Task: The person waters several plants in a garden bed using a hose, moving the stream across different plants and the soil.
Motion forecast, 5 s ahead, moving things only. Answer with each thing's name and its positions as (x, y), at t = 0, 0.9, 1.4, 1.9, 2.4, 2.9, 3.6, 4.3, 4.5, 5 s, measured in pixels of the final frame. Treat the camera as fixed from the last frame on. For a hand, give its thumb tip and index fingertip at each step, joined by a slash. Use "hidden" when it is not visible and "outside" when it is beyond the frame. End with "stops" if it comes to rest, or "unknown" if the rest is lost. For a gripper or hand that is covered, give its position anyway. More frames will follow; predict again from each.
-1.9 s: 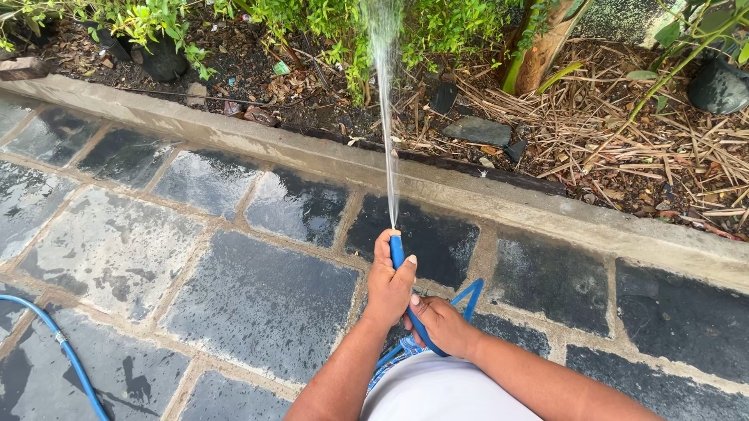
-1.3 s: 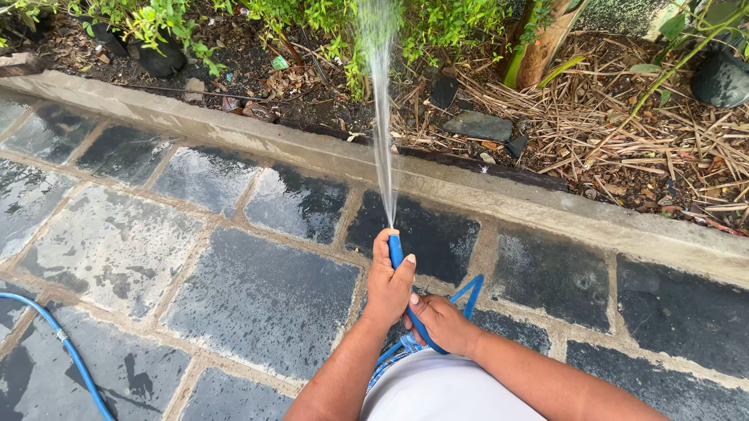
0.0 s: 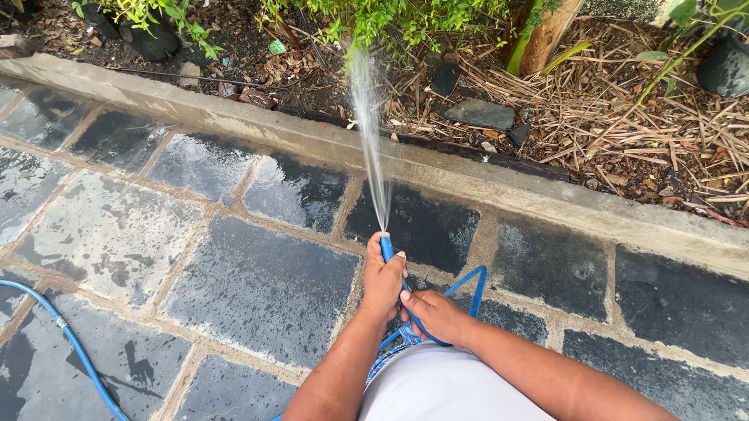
blue garden hose: (387, 248) (452, 184) (537, 100) (499, 52) (448, 94) (455, 105) (463, 106) (475, 109) (465, 109) (444, 106)
left hand: (403, 255)/(390, 233) (465, 188)/(451, 169) (544, 173)/(542, 165) (537, 127)/(530, 133) (466, 124)/(479, 137) (478, 121)/(481, 140) (481, 123)/(486, 144) (489, 126)/(493, 149) (483, 124)/(485, 145) (462, 123)/(468, 141)
right hand: (404, 291)/(408, 321) (466, 234)/(472, 207) (546, 134)/(543, 117) (509, 58)/(511, 24) (447, 101)/(447, 83) (451, 112)/(451, 97) (456, 112)/(458, 101) (469, 116)/(471, 106) (458, 115)/(460, 104) (439, 113)/(439, 102)

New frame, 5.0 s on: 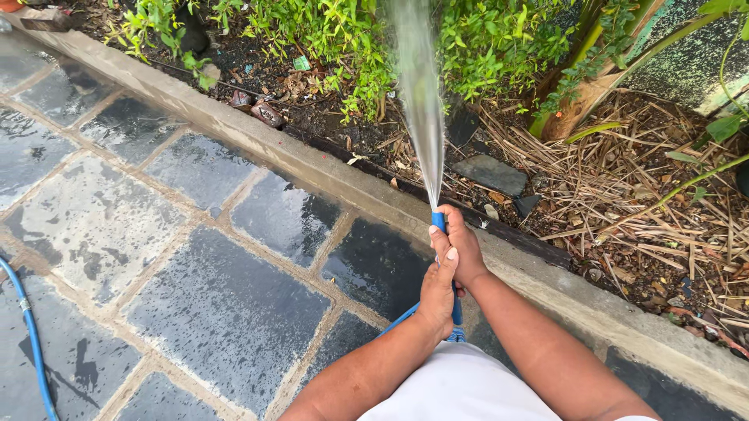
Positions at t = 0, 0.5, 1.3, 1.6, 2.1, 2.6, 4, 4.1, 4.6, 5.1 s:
blue garden hose: (439, 222) (439, 222) (439, 227) (438, 232) (427, 237) (453, 240) (448, 256) (442, 254) (417, 251) (407, 251)
left hand: (453, 252)/(459, 266) (432, 242)/(458, 264) (438, 241)/(458, 250) (438, 248)/(456, 249) (421, 249)/(450, 252) (446, 254)/(467, 255) (441, 265)/(466, 288) (435, 265)/(461, 282) (412, 263)/(437, 276) (401, 262)/(431, 279)
right hand: (431, 228)/(436, 213) (433, 227)/(439, 211) (431, 233)/(438, 216) (432, 237)/(439, 218) (421, 242)/(425, 225) (444, 245)/(454, 229) (440, 259)/(448, 245) (435, 259)/(442, 245) (410, 255)/(417, 242) (401, 258)/(406, 240)

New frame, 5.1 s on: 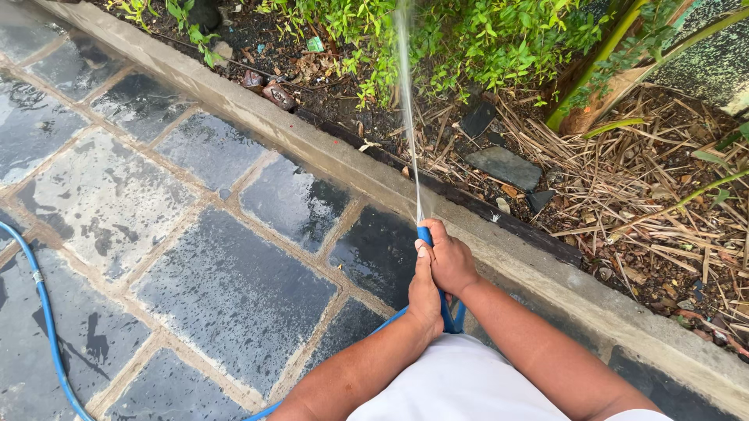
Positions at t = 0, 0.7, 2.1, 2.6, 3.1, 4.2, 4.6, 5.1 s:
blue garden hose: (425, 236) (417, 238) (439, 235) (440, 227) (441, 228) (430, 241) stops
left hand: (419, 247)/(448, 265) (415, 248)/(444, 259) (434, 246)/(458, 260) (435, 240)/(460, 254) (435, 240)/(463, 262) (435, 247)/(455, 273) stops
right hand: (418, 242)/(424, 225) (412, 244)/(414, 229) (432, 240)/(439, 225) (433, 232)/(440, 218) (436, 234)/(441, 220) (427, 246)/(427, 238) stops

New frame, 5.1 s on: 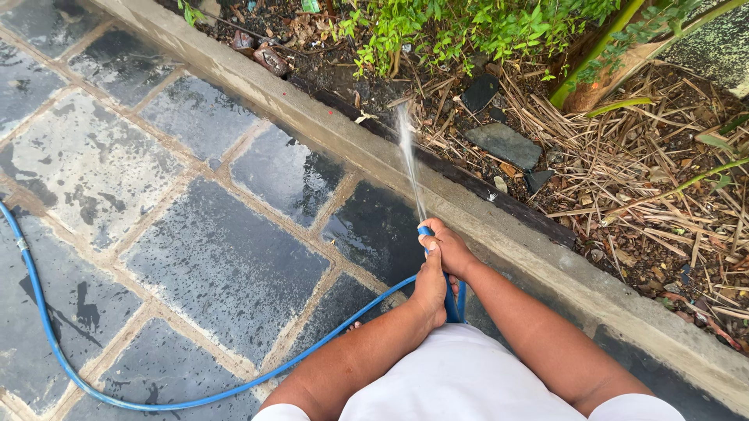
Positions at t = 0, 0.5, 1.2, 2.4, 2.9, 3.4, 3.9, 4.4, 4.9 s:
blue garden hose: (426, 233) (421, 231) (446, 209) (534, 353) (554, 398) (391, 397) (307, 407) (283, 408) (319, 397)
left hand: (430, 241)/(449, 265) (426, 241)/(444, 262) (448, 236)/(460, 254) (519, 400)/(529, 415) outside outside outside outside outside
right hand: (422, 238)/(422, 228) (417, 237)/(416, 227) (440, 217)/(445, 202) (528, 362)/(531, 340) (548, 409)/(557, 389) (381, 408)/(391, 387) outside/(304, 405) outside/(278, 403) (310, 411)/(315, 388)

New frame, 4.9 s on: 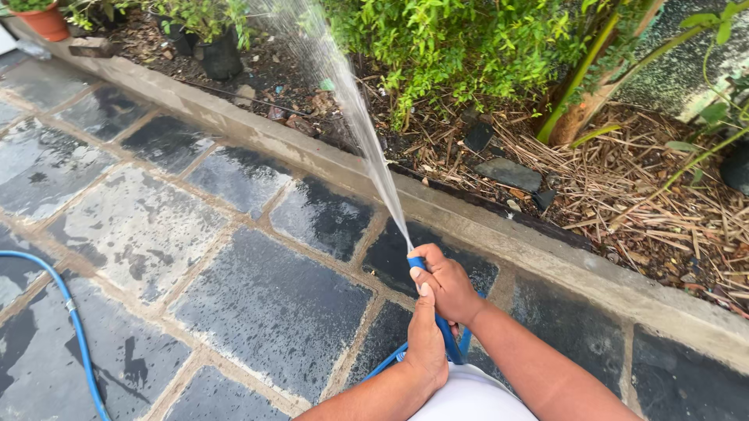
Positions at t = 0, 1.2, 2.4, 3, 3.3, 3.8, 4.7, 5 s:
blue garden hose: (418, 264) (430, 261) (430, 265) (434, 267) (430, 271) (431, 275) stops
left hand: (422, 289)/(446, 301) (430, 284)/(448, 306) (431, 286)/(449, 309) (435, 287)/(452, 311) (437, 290)/(449, 313) (441, 294)/(452, 313) (437, 296)/(450, 315) (437, 299)/(450, 318)
right hand: (414, 271)/(415, 258) (426, 265)/(428, 256) (427, 266)/(427, 258) (432, 270)/(434, 265) (427, 274)/(430, 268) (429, 277)/(429, 274) stops

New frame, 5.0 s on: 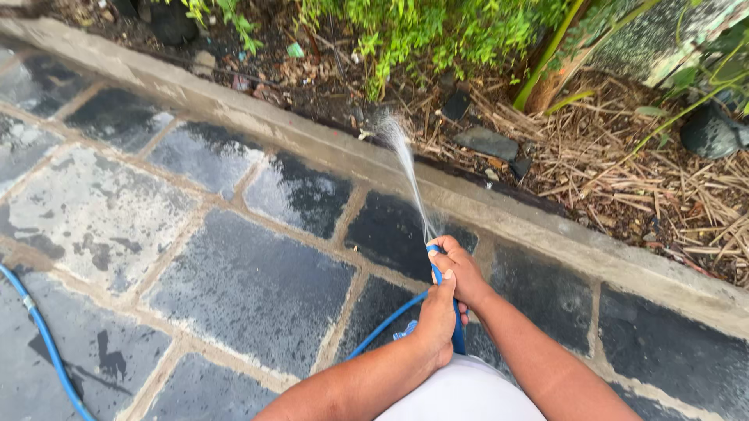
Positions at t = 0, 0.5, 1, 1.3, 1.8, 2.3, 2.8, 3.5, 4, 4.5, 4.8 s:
blue garden hose: (434, 250) (465, 183) (453, 118) (411, 123) (419, 171) (492, 179) (512, 201) (566, 278) (706, 379) outside outside
left hand: (447, 273)/(459, 291) (465, 221)/(477, 235) (451, 170)/(474, 192) (409, 175)/(442, 185) (420, 206)/(446, 219) (484, 220)/(498, 231) (506, 237)/(510, 251) (563, 311)/(562, 328) (700, 416)/outside outside outside
right hand: (432, 252)/(431, 248) (460, 188)/(463, 174) (447, 125)/(452, 110) (404, 132)/(410, 113) (413, 177)/(418, 159) (485, 182)/(492, 168) (508, 204)/(515, 192) (561, 282)/(564, 270) (706, 385)/(702, 370) outside outside

